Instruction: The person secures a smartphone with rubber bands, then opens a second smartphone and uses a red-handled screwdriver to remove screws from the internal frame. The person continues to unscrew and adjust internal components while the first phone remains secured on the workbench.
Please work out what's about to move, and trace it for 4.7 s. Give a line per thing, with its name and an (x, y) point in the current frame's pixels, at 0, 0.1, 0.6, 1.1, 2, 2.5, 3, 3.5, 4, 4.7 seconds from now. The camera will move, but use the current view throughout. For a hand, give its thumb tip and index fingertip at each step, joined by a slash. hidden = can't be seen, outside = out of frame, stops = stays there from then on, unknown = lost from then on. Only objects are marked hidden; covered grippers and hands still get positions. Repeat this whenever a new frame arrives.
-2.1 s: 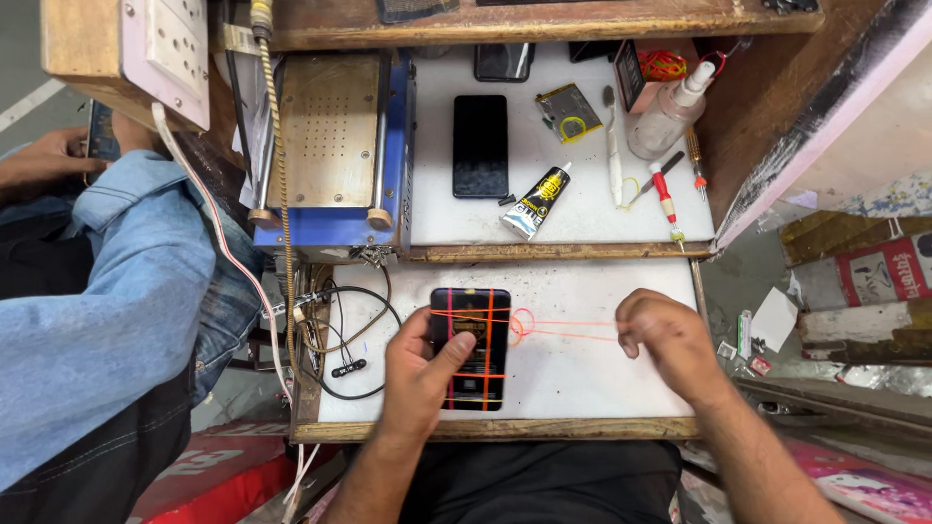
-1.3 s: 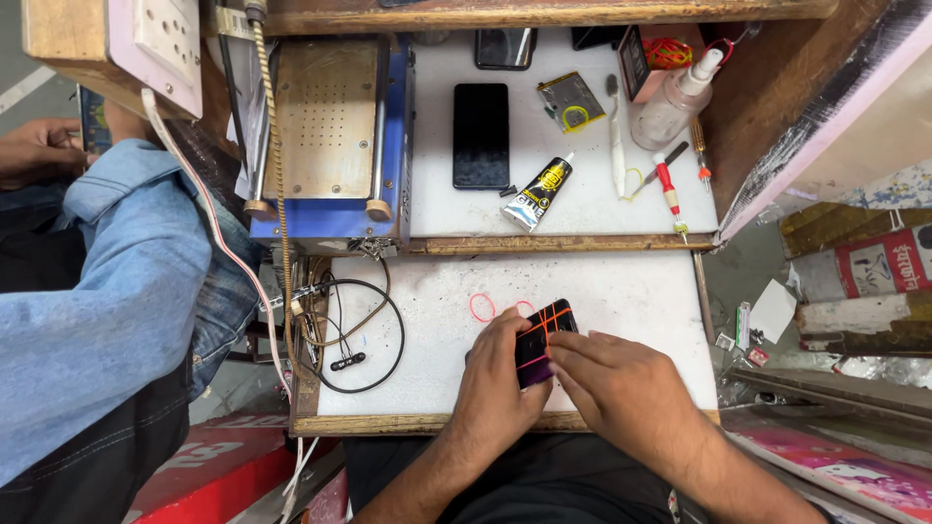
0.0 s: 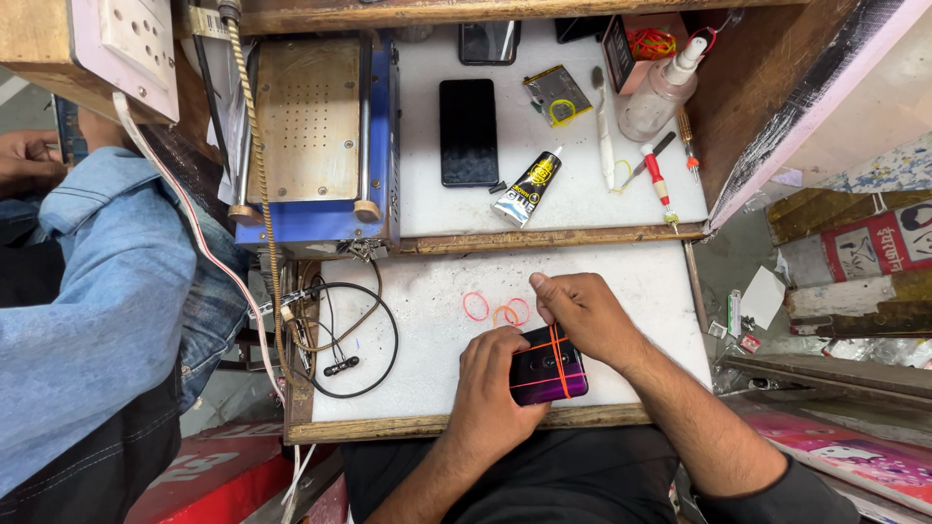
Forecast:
black and purple smartphone: (539, 367) (538, 365) (528, 368) (508, 371) (449, 313) (451, 306) (451, 316) (458, 348) (472, 337) (464, 364)
orange rubber band: (558, 360) (559, 358) (551, 360) (538, 339) (443, 268) (444, 261) (448, 272) (456, 307) (470, 293) (462, 320)
pink rubber band: (515, 310) (515, 310) (515, 310) (515, 310) hidden hidden hidden hidden (511, 306) (512, 357)
orange-red and yellow rubber band bunch: (504, 316) (504, 316) (504, 316) (504, 316) (504, 316) (504, 316) (515, 301) (518, 299) (513, 302) (510, 276)
left hand: (544, 389)/(524, 342) (539, 394)/(525, 338) (539, 410)/(523, 339) (512, 377)/(534, 341) (436, 308)/(473, 297) (439, 298)/(478, 294) (446, 311)/(477, 296) (456, 349)/(486, 321) (464, 334)/(493, 321) (433, 365)/(498, 338)
right hand: (539, 277)/(553, 323) (541, 274)/(550, 319) (529, 268)/(546, 318) (527, 263)/(529, 310) (505, 276)/(507, 275) (519, 271)/(510, 264) (524, 315)/(524, 309) (532, 311)/(529, 296) (526, 311)/(526, 299) (514, 337)/(503, 327)

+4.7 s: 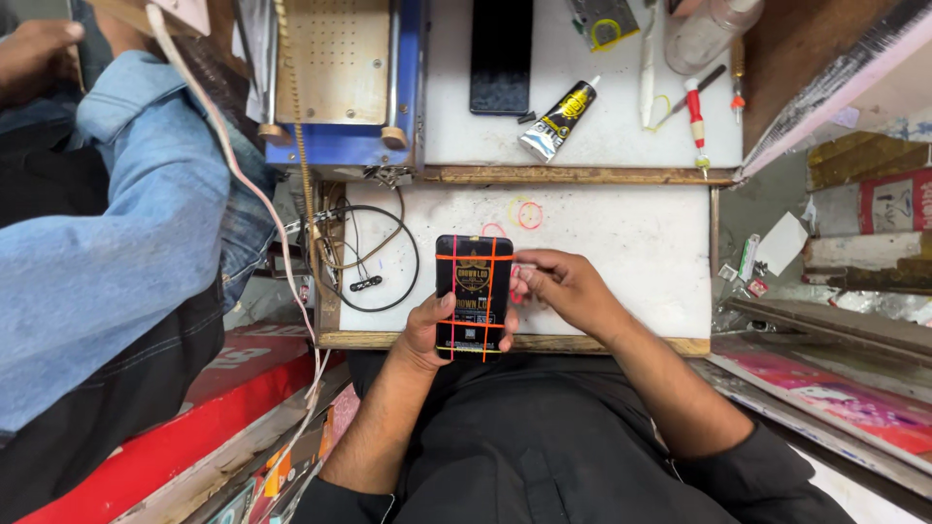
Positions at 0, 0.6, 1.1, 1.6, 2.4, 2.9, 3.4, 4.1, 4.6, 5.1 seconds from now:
black and purple smartphone: (473, 298) (523, 302) (443, 283) (540, 292) (534, 291) (524, 270) (525, 275) stops
orange rubber band: (475, 258) (541, 286) (441, 241) (562, 280) (559, 279) (544, 250) stops
pink rubber band: (518, 294) (526, 287) (549, 266) (527, 292) (526, 289) (517, 275) stops
left hand: (445, 297)/(508, 277) (527, 332)/(526, 308) (435, 299)/(487, 263) (530, 325)/(527, 271) (519, 327)/(518, 279) (523, 302)/(507, 247) (530, 305)/(513, 256) stops
right hand: (523, 276)/(513, 264) (573, 320)/(531, 256) (701, 232)/(697, 263) (621, 290)/(553, 240) (661, 272)/(556, 250) (539, 306)/(534, 286) (528, 291)/(536, 249) (533, 288)/(527, 258) (537, 288)/(524, 263) (537, 292)/(526, 265)

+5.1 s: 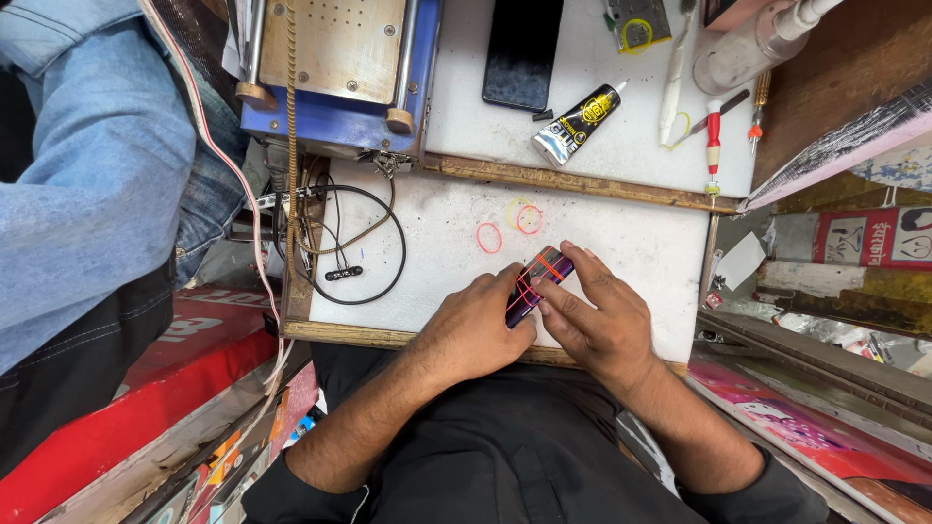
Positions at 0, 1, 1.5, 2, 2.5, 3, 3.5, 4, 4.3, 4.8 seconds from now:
black and purple smartphone: (534, 287) (523, 304) (512, 317) (509, 307) (531, 335) (546, 398) (542, 398) (544, 401) (547, 401) (525, 374)
orange rubber band: (550, 266) (554, 269) (532, 261) (524, 249) (562, 286) (590, 369) (583, 366) (588, 370) (590, 368) (554, 324)
pink rubber band: (527, 290) (532, 293) (521, 293) (516, 281) (545, 316) (562, 387) (557, 386) (560, 391) (561, 389) (538, 353)
left hand: (528, 322)/(511, 264) (531, 313)/(548, 288) (467, 265)/(559, 306) (457, 261)/(556, 284) (500, 295)/(574, 331) (527, 354)/(547, 352) (520, 357)/(538, 359) (523, 365)/(539, 361) (527, 370)/(542, 360) (499, 368)/(502, 323)
right hand: (543, 304)/(538, 277) (570, 295)/(577, 251) (559, 306)/(583, 271) (577, 300)/(568, 291) (629, 281)/(603, 277) (555, 300)/(570, 339) (555, 300)/(562, 340) (556, 305)/(572, 344) (558, 301)/(572, 339) (576, 342)/(557, 280)

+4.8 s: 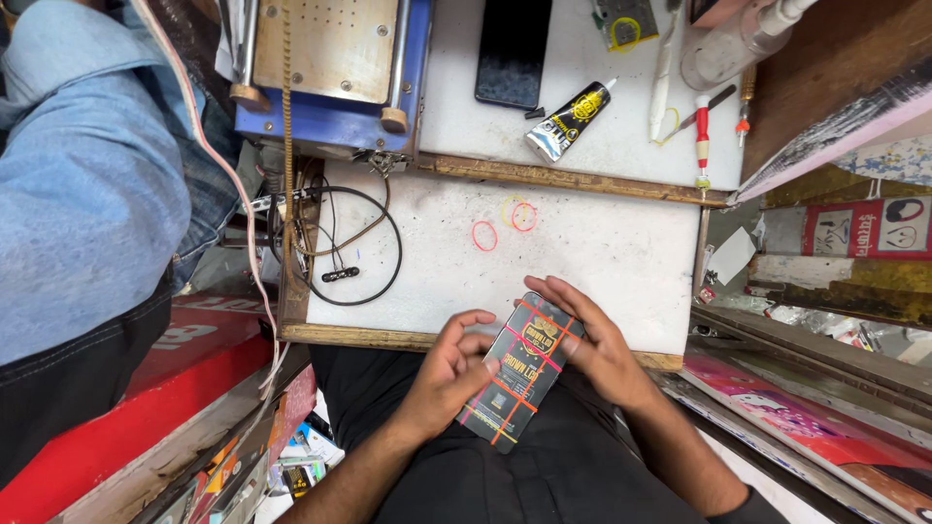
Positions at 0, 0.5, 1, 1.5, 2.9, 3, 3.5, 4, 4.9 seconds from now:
black and purple smartphone: (520, 371) (493, 354) (512, 353) (521, 350) (525, 351) (520, 347) (523, 349) (519, 371) (514, 365)
orange rubber band: (548, 320) (541, 398) (516, 412) (515, 409) (521, 412) (512, 411) (523, 410) (520, 432) (515, 426)
pink rubber band: (533, 349) (519, 377) (513, 380) (517, 378) (522, 384) (514, 381) (523, 379) (520, 404) (514, 397)
left hand: (494, 366)/(496, 322) (470, 333)/(423, 265) (490, 330)/(476, 311) (483, 338)/(487, 328) (479, 355)/(481, 349) (478, 346)/(479, 335) (485, 324)/(483, 301) (478, 343)/(479, 333) (487, 352)/(498, 334)
right hand: (570, 338)/(549, 276) (561, 353)/(554, 298) (547, 352)/(547, 331) (564, 346)/(566, 337) (562, 348)/(566, 337) (558, 342)/(570, 317) (577, 316)/(570, 301) (569, 339)/(564, 334) (562, 362)/(558, 359)

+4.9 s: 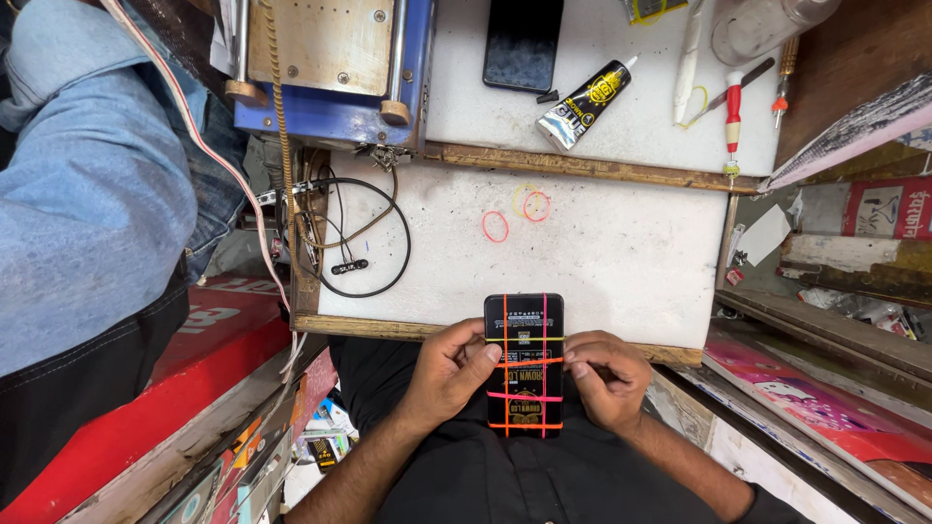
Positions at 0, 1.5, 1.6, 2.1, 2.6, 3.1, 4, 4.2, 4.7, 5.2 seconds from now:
black and purple smartphone: (524, 364) (478, 349) (483, 364) (427, 298) (514, 279) (547, 286) (520, 319) (523, 325) (531, 299) (539, 283)
orange rubber band: (524, 426) (469, 407) (459, 418) (428, 360) hidden hidden (506, 381) (507, 385) hidden hidden
pink rubber band: (524, 397) (473, 380) (471, 396) (430, 335) hidden hidden hidden hidden hidden hidden
pink rubber band: (495, 226) hidden hidden (540, 276) (500, 299) (566, 255) (529, 266) (533, 274) (521, 294) (569, 269)
left hand: (496, 352)/(508, 332) (478, 312)/(492, 289) (493, 339)/(509, 314) (434, 278)/(437, 251) (500, 291)/(499, 264) (524, 296)/(534, 282) (522, 289)/(530, 272) (526, 294)/(535, 280) (538, 310)/(534, 289) (512, 303)/(503, 264)
right hand: (575, 362)/(571, 359) (511, 291)/(507, 295) (528, 297)/(523, 309) (689, 271)/(667, 278) (543, 395)/(528, 338) (681, 254)/(588, 209) (570, 271)/(565, 244) (575, 267)/(568, 252) (546, 309)/(551, 286) (589, 281)/(590, 259)

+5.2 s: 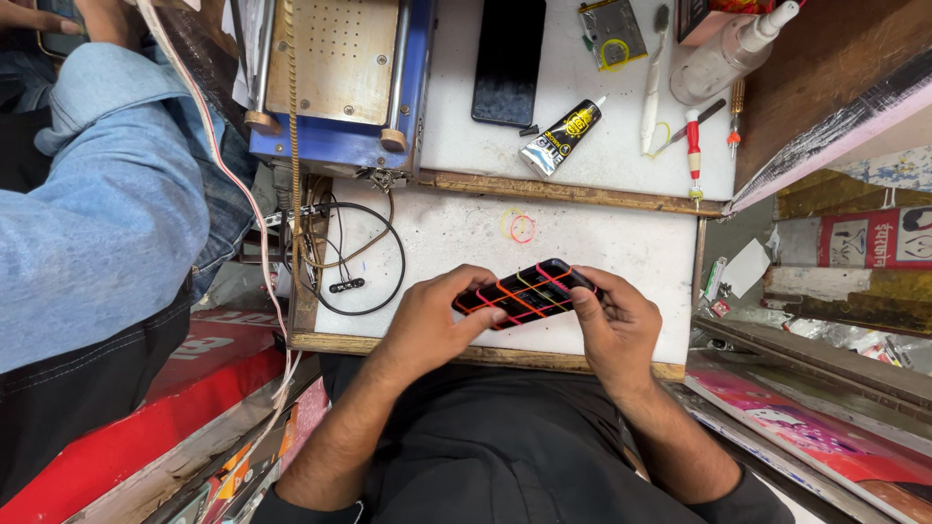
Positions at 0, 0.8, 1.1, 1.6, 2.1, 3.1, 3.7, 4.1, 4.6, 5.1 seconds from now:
black and purple smartphone: (526, 294) (528, 307) (518, 305) (509, 262) (511, 264) (514, 267) (512, 269) (512, 259) stops
orange rubber band: hidden hidden hidden (495, 216) (501, 219) (502, 219) (499, 223) (508, 210) (514, 207) (519, 209)
pink rubber band: (553, 281) hidden hidden (525, 311) (522, 312) (529, 319) (526, 321) (517, 311) stops
left hand: (501, 313)/(492, 278) (495, 303)/(493, 285) (481, 304)/(497, 283) (481, 270)/(471, 210) (475, 269)/(471, 212) (471, 260)/(468, 248) (466, 259)/(467, 249) (492, 303)/(465, 257) (497, 311)/(482, 256) (482, 294)/(467, 257)
right hand: (571, 290)/(572, 272) (558, 321)/(566, 301) (554, 282)/(507, 285) (539, 251)/(483, 260) (540, 244)/(483, 259) (552, 242)/(481, 254) (545, 246)/(479, 257) (548, 243)/(487, 246) (555, 237)/(491, 239) (556, 240)/(494, 241)

